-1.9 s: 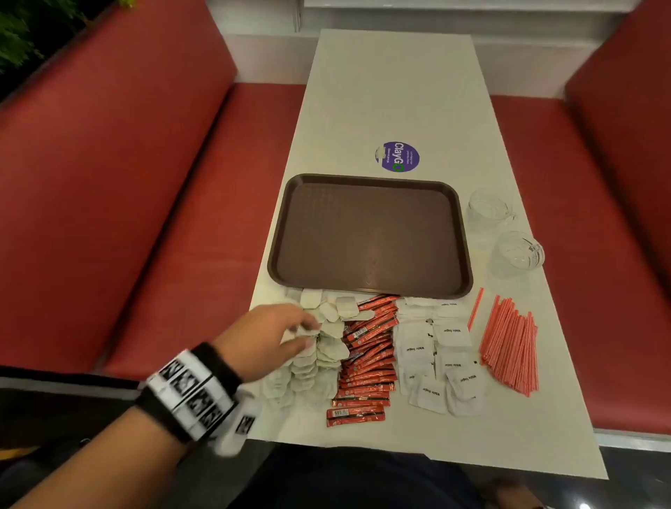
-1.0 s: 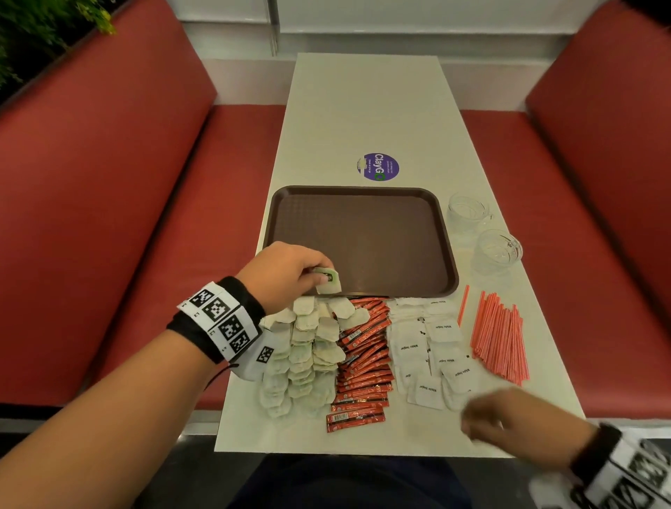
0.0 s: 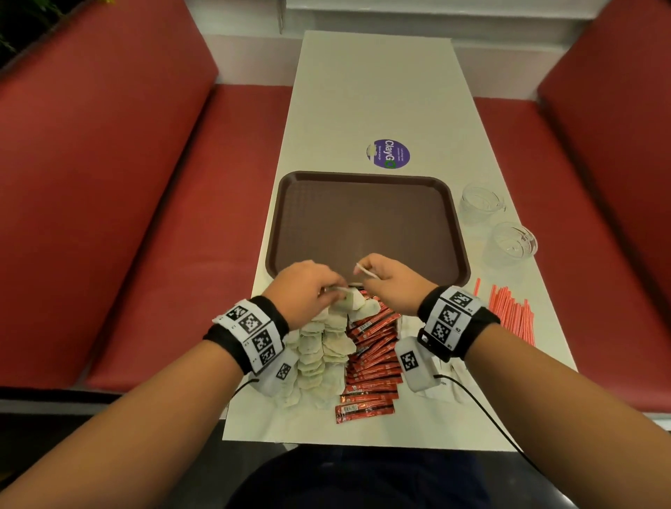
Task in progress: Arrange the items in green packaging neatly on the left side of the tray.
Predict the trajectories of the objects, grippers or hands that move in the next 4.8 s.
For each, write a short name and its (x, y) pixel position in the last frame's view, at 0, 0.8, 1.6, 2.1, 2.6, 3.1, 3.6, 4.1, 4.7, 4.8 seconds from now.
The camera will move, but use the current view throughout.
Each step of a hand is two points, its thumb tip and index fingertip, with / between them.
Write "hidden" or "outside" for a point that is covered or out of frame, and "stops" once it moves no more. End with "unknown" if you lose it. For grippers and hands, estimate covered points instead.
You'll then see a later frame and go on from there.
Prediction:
green-tagged tea bag: (368, 272) (350, 248) (339, 248) (348, 267) (358, 243) (352, 219) (350, 215) (352, 216) (347, 217) (345, 215)
green-tagged tea bag: (339, 290) (345, 247) (337, 249) (347, 269) (357, 245) (344, 224) (322, 202) (289, 197) (294, 194) hidden
green-tagged tea bag: hidden (320, 291) (301, 232) (287, 200) (293, 193) hidden hidden hidden hidden hidden
left hand: (345, 293)/(348, 290) (315, 294)/(316, 294) (296, 234)/(296, 233) (284, 203)/(276, 196) (294, 197)/(289, 198) (329, 191)/(328, 192) (315, 195)/(316, 193) (288, 193)/(285, 189) (300, 200)/(287, 195) (308, 189)/(295, 188)
right hand: (364, 284)/(357, 277) (347, 258)/(331, 255) (329, 250)/(333, 268) (342, 270)/(337, 286) (347, 248)/(345, 256) (337, 224)/(337, 226) (332, 220)/(336, 218) (347, 224)/(347, 225) (341, 224)/(338, 225) (339, 223)/(337, 222)

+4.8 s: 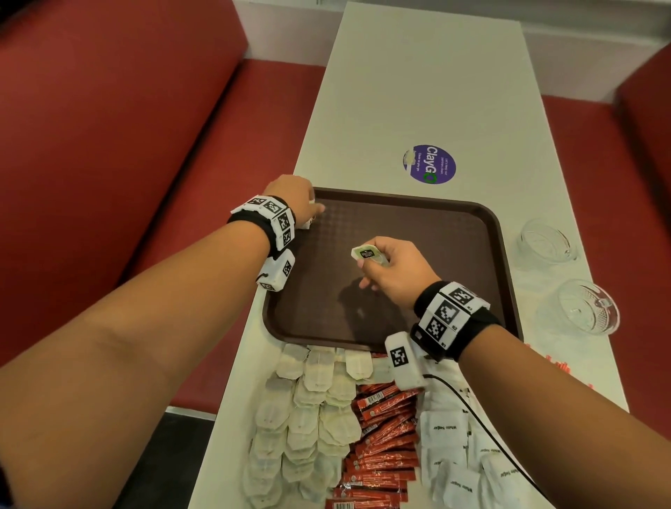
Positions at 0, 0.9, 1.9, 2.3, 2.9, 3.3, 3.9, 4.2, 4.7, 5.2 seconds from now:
green-tagged tea bag: (367, 253) (306, 208) (299, 221) (297, 226) stops
green-tagged tea bag: hidden hidden hidden hidden (342, 361) (360, 348) (348, 338) (346, 311) (346, 288) (357, 286)
green-tagged tea bag: hidden hidden hidden hidden (313, 378) (319, 377) (328, 344) (324, 314) (293, 239) (304, 236)
left hand: (326, 205)/(311, 201) (302, 202)/(306, 197) (317, 219)/(297, 212) (329, 364)/(333, 347) (340, 344)/(344, 343) (318, 386)/(318, 369) (327, 323)/(327, 326) (322, 307)/(326, 303) (290, 230)/(288, 226) (314, 225)/(297, 213)
right hand: (359, 259)/(356, 258) (349, 302)/(356, 294) (373, 351)/(372, 352) (356, 365)/(351, 348) (328, 361)/(342, 354) (348, 353)/(360, 352) (327, 343)/(334, 344) (318, 316)/(333, 324) (342, 290)/(345, 291) (351, 291)/(350, 290)

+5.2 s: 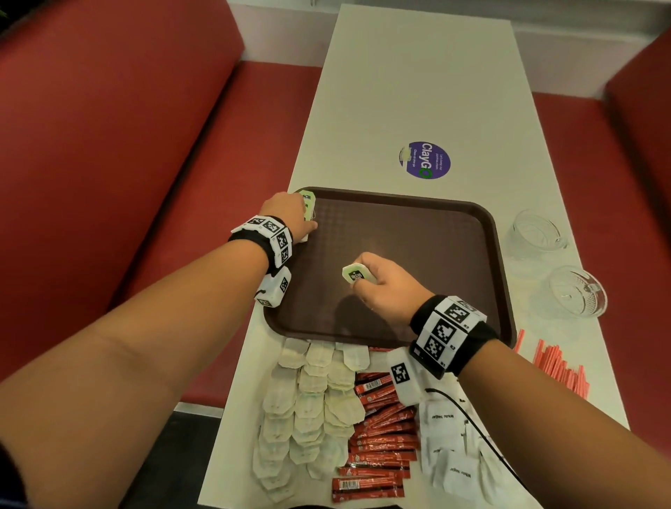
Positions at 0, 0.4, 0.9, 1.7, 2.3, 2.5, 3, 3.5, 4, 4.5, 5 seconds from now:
green-tagged tea bag: (358, 274) (357, 266) (341, 271) (299, 235) (298, 238) (298, 239) (298, 243) (298, 243) hidden hidden hidden
green-tagged tea bag: (355, 357) (355, 357) (355, 357) (355, 357) (344, 345) (355, 329) (410, 317) (408, 314) (387, 282) (379, 283) (368, 285)
green-tagged tea bag: hidden hidden hidden hidden (375, 364) (375, 364) (389, 363) (384, 310) (301, 241) (296, 241) hidden
left hand: (314, 220)/(298, 209) (331, 206)/(319, 205) (336, 258)/(340, 255) (297, 219)/(299, 217) (318, 225)/(308, 219) (331, 248)/(326, 248) (398, 375)/(380, 362) (374, 305)/(381, 302) (296, 244)/(295, 230) (294, 237)/(285, 224) (319, 240)/(309, 235)
right hand: (352, 281)/(351, 280) (348, 270)/(351, 269) (332, 273)/(346, 261) (373, 349)/(340, 345) (350, 341)/(345, 344) (357, 323)/(360, 331) (414, 325)/(411, 321) (375, 322)/(385, 325) (377, 285)/(383, 284) (369, 285)/(370, 288) (360, 284)/(362, 280)

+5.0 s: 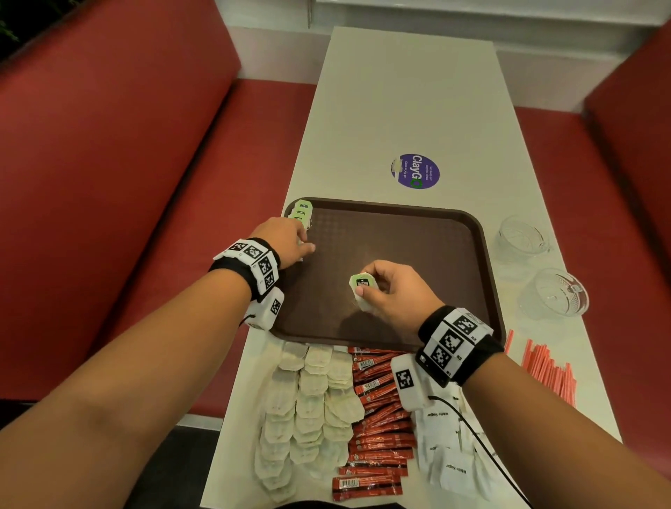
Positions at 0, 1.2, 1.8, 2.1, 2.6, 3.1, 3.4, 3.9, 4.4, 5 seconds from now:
green-tagged tea bag: (364, 289) (293, 254) (291, 253) (290, 252) (290, 252) (290, 252) (290, 252) (290, 252) hidden hidden
green-tagged tea bag: (292, 356) (292, 356) (292, 356) (292, 356) (294, 355) (304, 331) (308, 314) (294, 269) (291, 263) hidden
green-tagged tea bag: (319, 356) (319, 356) (319, 356) (319, 356) (316, 358) (337, 311) (332, 306) (343, 289) (349, 298) (354, 297)
left hand: (316, 247)/(306, 243) (297, 234)/(285, 228) (317, 278)/(311, 275) (297, 376)/(298, 358) (294, 349)/(298, 349) (303, 319)/(306, 321) (309, 302)/(315, 303) (292, 266)/(287, 266) (294, 247)/(277, 245) (304, 252)/(287, 234)
right hand: (356, 287)/(358, 284) (367, 347)/(361, 340) (342, 350)/(337, 336) (327, 368)/(314, 348) (323, 348)/(325, 350) (324, 325)/(323, 305) (312, 316)/(320, 321) (336, 295)/(336, 284) (345, 298)/(349, 302) (343, 298)/(348, 300)

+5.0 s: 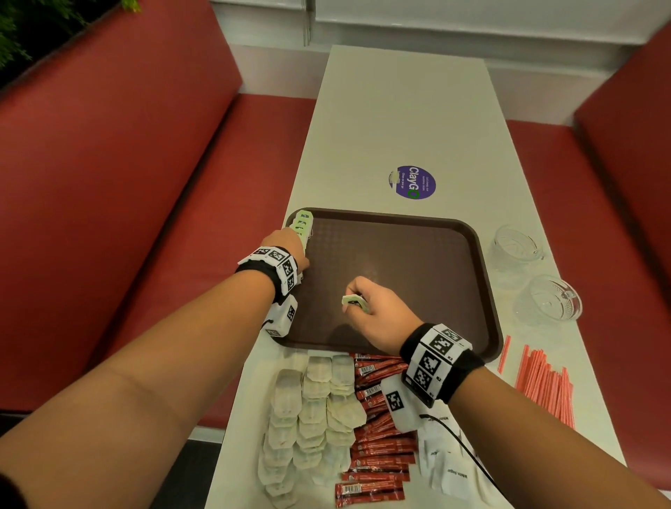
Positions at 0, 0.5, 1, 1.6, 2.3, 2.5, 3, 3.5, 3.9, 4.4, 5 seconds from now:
green-tagged tea bag: (355, 303) (345, 291) (304, 264) (292, 279) (291, 282) (290, 283) (290, 283) (290, 283) hidden hidden hidden
green-tagged tea bag: hidden (343, 371) (343, 371) (343, 371) (342, 361) (350, 346) (361, 336) (357, 322) (361, 310) (362, 313) (349, 316)
green-tagged tea bag: (319, 368) (319, 368) (319, 368) (319, 368) (319, 368) (319, 368) (322, 362) (329, 328) (293, 285) (290, 287) hidden
left hand: (305, 260)/(289, 243) (341, 296)/(338, 288) (299, 253)/(300, 253) (294, 259)/(285, 256) (325, 294)/(314, 296) (325, 362)/(320, 347) (329, 364)/(331, 362) (334, 323)/(336, 322) (292, 280)/(296, 281) (294, 274)/(289, 265) (344, 299)/(334, 298)
right hand: (344, 305)/(349, 306) (333, 292)/(338, 292) (332, 329)/(334, 306) (355, 375)/(331, 365) (348, 359)/(354, 358) (353, 353)/(365, 351) (356, 348)/(355, 335) (336, 334)/(341, 332) (358, 317)/(356, 308) (353, 317)/(355, 316) (340, 310)/(347, 308)

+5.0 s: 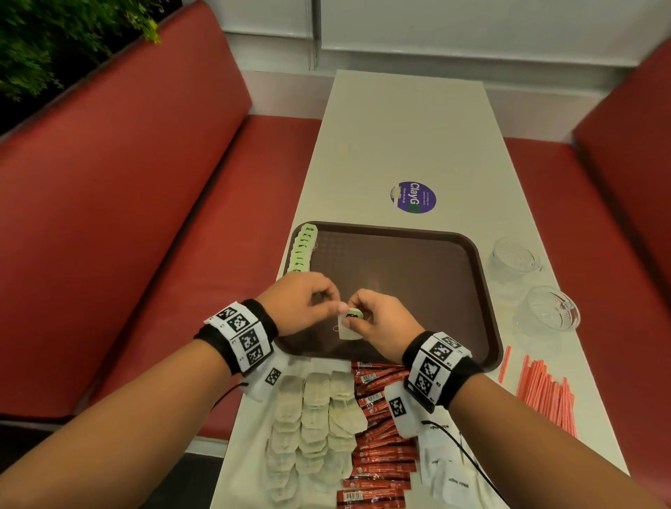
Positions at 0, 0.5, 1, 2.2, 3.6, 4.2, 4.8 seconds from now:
green-tagged tea bag: (350, 323) (323, 308) (294, 306) (293, 309) hidden hidden hidden
green-tagged tea bag: (342, 384) (342, 384) (342, 384) (361, 352) (359, 329) (351, 322) (303, 302)
green-tagged tea bag: (317, 387) (317, 387) (317, 387) (318, 392) (291, 313) stops
left hand: (346, 306)/(337, 306) (317, 301)/(319, 300) (289, 292)/(288, 289) (319, 413)/(319, 384) (288, 295)/(291, 292) (320, 308)/(315, 300) (299, 290)/(297, 293)
right hand: (342, 318)/(349, 316) (332, 349)/(341, 317) (343, 398)/(335, 377) (354, 355)/(362, 355) (357, 334)/(361, 333) (342, 325)/(348, 325) (332, 369)/(335, 343)

